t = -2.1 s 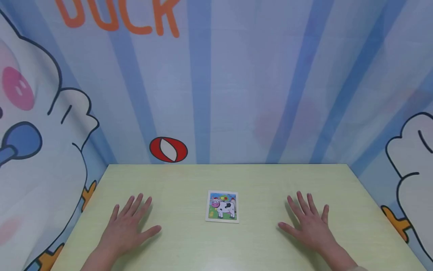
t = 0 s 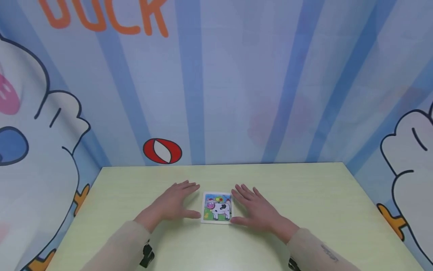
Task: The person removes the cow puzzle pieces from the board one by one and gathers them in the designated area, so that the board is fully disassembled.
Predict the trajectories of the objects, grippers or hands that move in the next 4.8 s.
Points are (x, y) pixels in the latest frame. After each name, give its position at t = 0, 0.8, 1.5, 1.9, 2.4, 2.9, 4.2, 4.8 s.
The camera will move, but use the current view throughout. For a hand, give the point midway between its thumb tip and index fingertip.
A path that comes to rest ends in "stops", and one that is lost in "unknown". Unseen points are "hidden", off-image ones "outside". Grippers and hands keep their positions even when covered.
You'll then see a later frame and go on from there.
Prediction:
left hand: (201, 196) (209, 196) (209, 193) stops
right hand: (231, 200) (220, 203) (216, 202) (216, 202) unknown

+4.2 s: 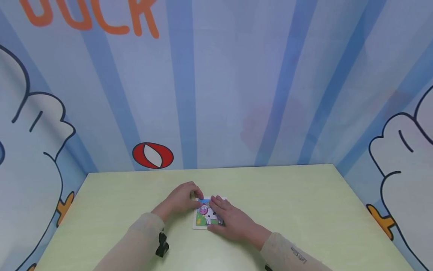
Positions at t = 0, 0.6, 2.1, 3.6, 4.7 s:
blue and pink cow-head puzzle piece: (203, 202) (203, 202) (197, 200) (152, 206) hidden
left hand: (203, 197) (203, 195) (198, 192) (156, 197) (176, 193)

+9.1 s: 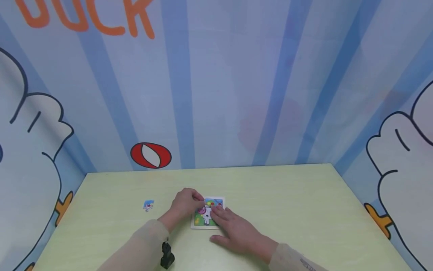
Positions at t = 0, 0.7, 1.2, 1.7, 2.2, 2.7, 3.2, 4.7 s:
blue, yellow and red puzzle piece: (209, 203) (209, 203) (211, 202) (205, 197) (187, 194) (169, 198) (166, 202) (166, 203)
left hand: (205, 197) (206, 195) (206, 195) (200, 190) (182, 187) (167, 190) (164, 195) (168, 199)

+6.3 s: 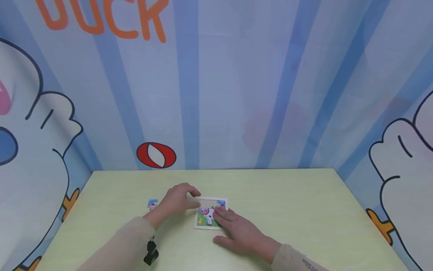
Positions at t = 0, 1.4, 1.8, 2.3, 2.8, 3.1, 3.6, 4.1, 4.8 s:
blue windmill corner puzzle piece: (221, 203) (221, 203) (221, 203) (221, 203) (221, 204) (223, 203) (224, 204) (219, 200) (197, 195)
left hand: (201, 195) (216, 200) (217, 201) (217, 201) (217, 199) (218, 199) (219, 199) (215, 195) (195, 191)

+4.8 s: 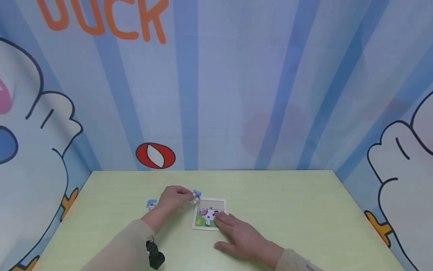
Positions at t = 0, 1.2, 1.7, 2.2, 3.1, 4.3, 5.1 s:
blue windmill corner puzzle piece: (196, 196) (180, 201) (180, 202) (179, 204) (181, 204) hidden hidden
left hand: (194, 191) (177, 197) (177, 198) (175, 197) (184, 194) (204, 202) (204, 206)

